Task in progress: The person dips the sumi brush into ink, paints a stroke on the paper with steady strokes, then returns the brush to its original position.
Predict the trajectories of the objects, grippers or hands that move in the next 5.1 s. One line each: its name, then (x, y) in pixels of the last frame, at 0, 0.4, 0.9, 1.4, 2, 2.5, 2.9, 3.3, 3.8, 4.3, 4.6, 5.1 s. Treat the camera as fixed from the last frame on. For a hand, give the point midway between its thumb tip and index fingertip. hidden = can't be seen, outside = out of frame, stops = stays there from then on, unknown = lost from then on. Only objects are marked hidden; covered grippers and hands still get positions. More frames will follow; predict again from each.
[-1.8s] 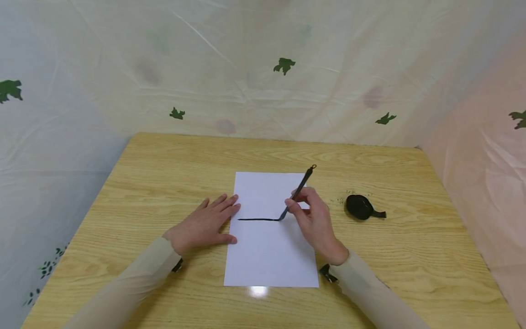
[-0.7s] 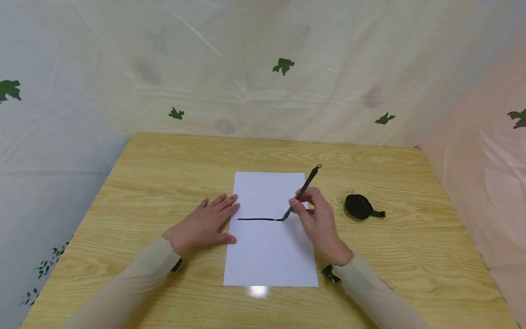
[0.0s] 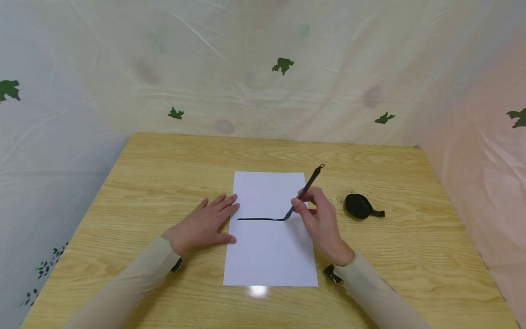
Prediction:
black sumi brush: (302, 192) (304, 192) (307, 192) (309, 192) (313, 192) (316, 193) (317, 192) (319, 192) (321, 192) (327, 193) (334, 193) (344, 194)
right hand: (296, 199) (297, 199) (299, 199) (301, 198) (306, 200) (308, 199) (309, 199) (310, 199) (313, 199) (319, 198) (325, 196) (335, 196)

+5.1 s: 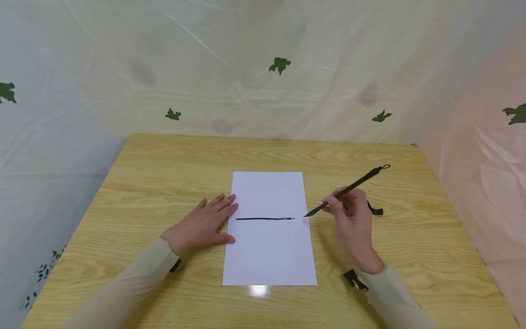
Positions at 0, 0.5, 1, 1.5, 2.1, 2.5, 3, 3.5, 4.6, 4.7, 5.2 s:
black sumi brush: (342, 193) (356, 193) (384, 191) (410, 189) (415, 191) (402, 202) (381, 224) (368, 235) (374, 234) stops
right hand: (333, 195) (347, 194) (373, 192) (397, 188) (405, 188) (394, 199) (379, 221) (374, 235) (380, 238) stops

